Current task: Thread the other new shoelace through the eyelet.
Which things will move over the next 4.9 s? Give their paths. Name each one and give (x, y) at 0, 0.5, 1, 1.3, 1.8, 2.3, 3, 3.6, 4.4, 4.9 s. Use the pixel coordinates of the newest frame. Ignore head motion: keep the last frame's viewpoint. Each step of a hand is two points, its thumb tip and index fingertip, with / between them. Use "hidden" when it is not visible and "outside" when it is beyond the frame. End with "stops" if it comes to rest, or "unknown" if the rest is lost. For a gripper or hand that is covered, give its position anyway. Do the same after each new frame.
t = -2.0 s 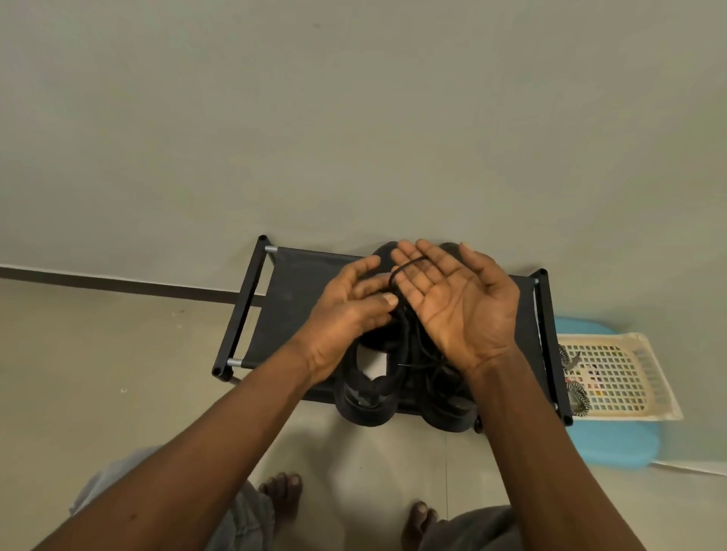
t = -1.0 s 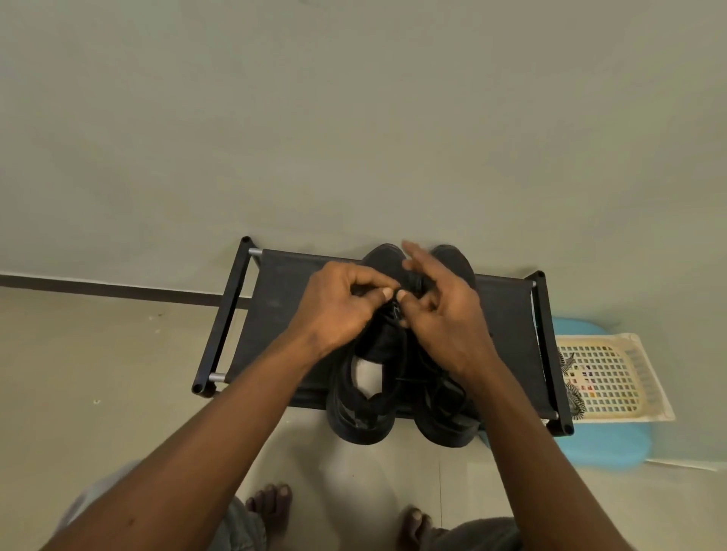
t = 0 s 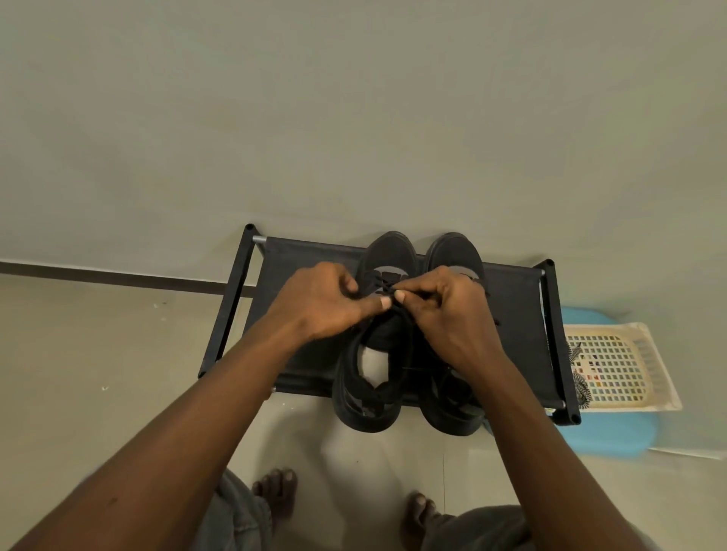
black shoelace: (391, 292) (379, 300) (377, 296) (378, 296) (378, 295) (378, 295) (378, 296) (374, 287) (382, 292) (367, 262)
left hand: (392, 300)/(360, 297) (371, 325)/(360, 316) (379, 329)/(363, 314) (376, 329)/(364, 311) (366, 303)/(369, 305) (364, 306)/(367, 306) (364, 304)/(367, 305) (344, 266)/(353, 271) (356, 305)/(376, 298) (349, 231)/(359, 218)
right hand: (401, 290)/(394, 282) (384, 305)/(392, 311) (382, 307)/(382, 314) (386, 307)/(384, 314) (381, 308)/(379, 311) (390, 314)/(382, 306) (382, 310)/(379, 312) (384, 307)/(390, 308) (393, 306)/(400, 301) (397, 304)/(405, 295)

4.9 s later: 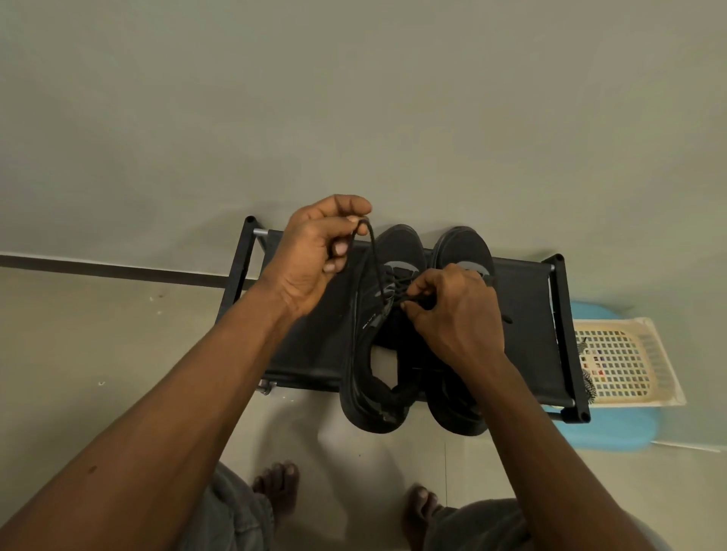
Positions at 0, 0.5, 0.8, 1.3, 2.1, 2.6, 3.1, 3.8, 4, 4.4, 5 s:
black shoelace: (376, 259) (394, 292) (388, 280) (341, 239) (401, 288) (419, 292) (416, 305) (420, 307) (423, 311) (424, 314) (482, 290)
black sneaker: (383, 332) (382, 331) (382, 330) (382, 331) (384, 336) (384, 336) (389, 340) (392, 345) (390, 344) (395, 344) (390, 326)
left hand: (357, 227)/(368, 212) (389, 299)/(362, 313) (386, 251)/(370, 274) (304, 172)/(304, 199) (385, 263)/(401, 237) (390, 277)/(421, 250) (407, 309)/(417, 304) (414, 318)/(407, 316) (417, 314)/(406, 312) (419, 321)/(420, 305) (393, 329)/(371, 272)
right hand: (405, 302)/(413, 292) (392, 310)/(414, 281) (399, 313)/(421, 278) (398, 309)/(419, 282) (414, 285)/(422, 280) (426, 293)/(435, 290) (420, 313)/(421, 319) (427, 316)/(427, 319) (435, 311)/(431, 325) (444, 321)/(433, 325) (539, 258)/(526, 254)

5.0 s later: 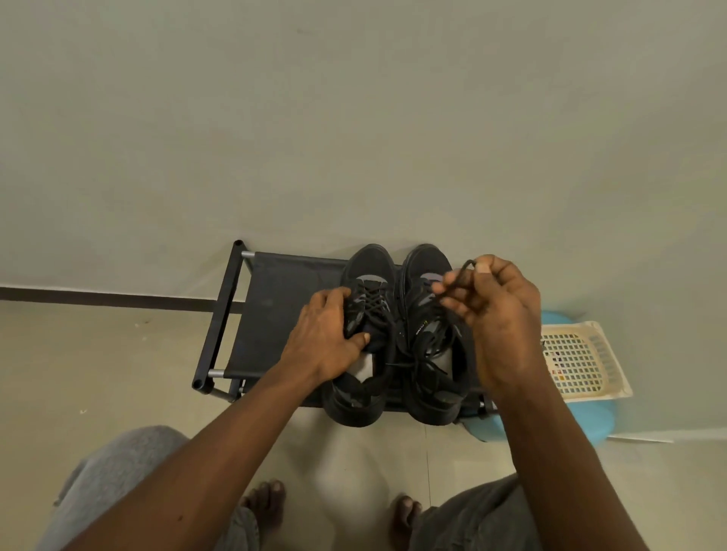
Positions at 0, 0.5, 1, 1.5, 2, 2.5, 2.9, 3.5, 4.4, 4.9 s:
black shoelace: (437, 293) (389, 320) (465, 303) (393, 315) (390, 321) (384, 316) (398, 313) (434, 283) (382, 300) (380, 297)
left hand: (368, 336)/(348, 287) (366, 343)/(341, 294) (354, 337)/(334, 282) (356, 336)/(345, 294) (357, 336)/(345, 293) (359, 337)/(346, 294) (365, 344)/(350, 296) (405, 302)/(407, 286) (359, 274)/(361, 270) (377, 284)/(366, 293)
right hand: (479, 264)/(469, 262) (397, 339)/(402, 341) (483, 270)/(471, 281) (416, 305)/(428, 336) (403, 329)/(400, 328) (402, 329)/(398, 336) (415, 303)/(412, 292) (475, 272)/(470, 250) (416, 285)/(437, 242) (389, 298)/(379, 295)

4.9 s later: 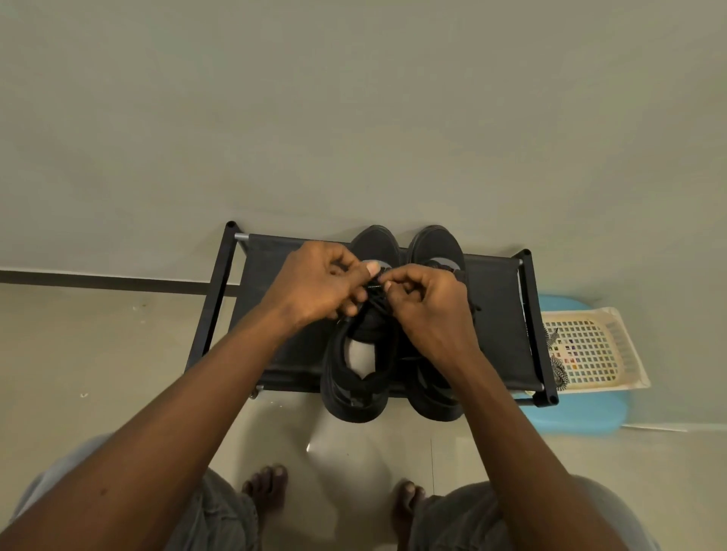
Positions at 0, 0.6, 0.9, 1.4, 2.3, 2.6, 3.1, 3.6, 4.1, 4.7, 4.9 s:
black shoelace: (381, 281) (360, 298) (358, 295) (360, 291) (361, 291) (356, 290) (359, 292) (354, 283) (361, 289) (360, 281) (313, 240)
left hand: (377, 267)/(365, 276) (345, 313)/(346, 309) (344, 312)/(346, 309) (341, 311)/(348, 309) (349, 317)/(344, 314) (340, 311)/(344, 313) (339, 294)/(343, 300) (325, 262)/(327, 269) (339, 300)/(351, 288) (336, 266)/(352, 255) (288, 225)/(294, 200)
right hand: (390, 283)/(380, 279) (361, 307)/(362, 302) (359, 301)/(360, 301) (357, 296)/(357, 303) (362, 312)/(364, 319) (358, 307)/(365, 284) (385, 315)/(384, 282) (376, 308)/(391, 280) (372, 308)/(387, 276) (373, 306)/(392, 267) (374, 306)/(393, 267)

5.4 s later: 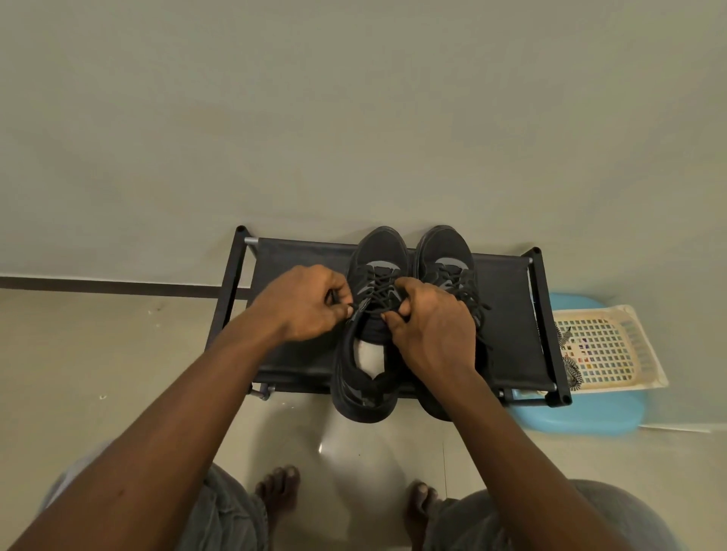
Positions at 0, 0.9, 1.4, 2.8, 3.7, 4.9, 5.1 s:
black shoelace: (363, 296) (379, 291) (375, 269) (406, 223) (382, 235) (488, 150) (483, 143)
left hand: (348, 310)/(349, 309) (314, 261)/(335, 246) (331, 221)/(343, 216) (419, 57)/(413, 45) (393, 118)/(400, 94) (399, 354)/(332, 308) (404, 352)/(335, 311)
right hand: (384, 307)/(398, 280) (419, 314)/(427, 301) (478, 250)/(469, 245) (458, 52)/(450, 43) (418, 99)/(410, 108) outside outside

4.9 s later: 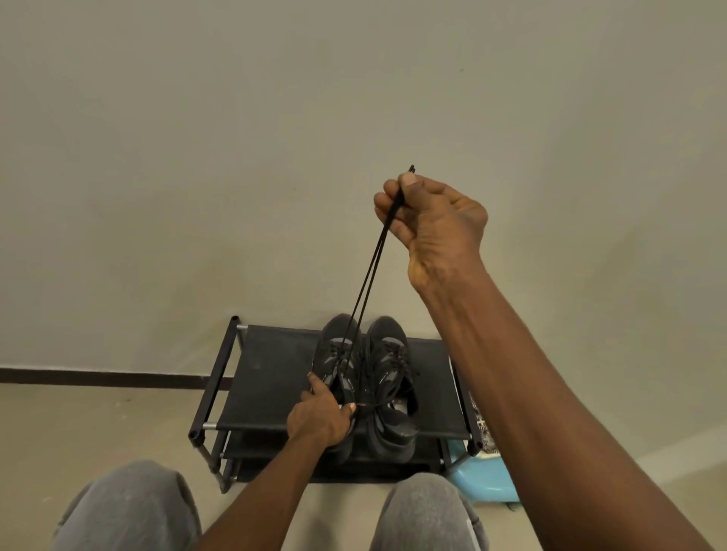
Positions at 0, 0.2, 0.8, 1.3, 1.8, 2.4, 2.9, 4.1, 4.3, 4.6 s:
black shoelace: (370, 273) (368, 270) (357, 285) (338, 315) (321, 313) (337, 336) (343, 337) (338, 355) (336, 357) (336, 361)
left hand: (353, 402)/(305, 370) (356, 398)/(307, 374) (320, 320)/(332, 327) (353, 353)/(361, 331) (336, 340)/(346, 326) (332, 326)/(342, 334) (336, 344)/(343, 343) (278, 335)/(276, 353) (294, 363)/(285, 345) (323, 372)/(325, 365)
right hand: (399, 186)/(397, 187) (388, 203)/(384, 204) (383, 232)/(381, 233) (331, 255)/(327, 260) (294, 251)/(292, 256) (349, 341)/(344, 336) (349, 331)/(350, 329) (413, 340)/(414, 351) (378, 354)/(363, 343) (350, 368)/(346, 361)

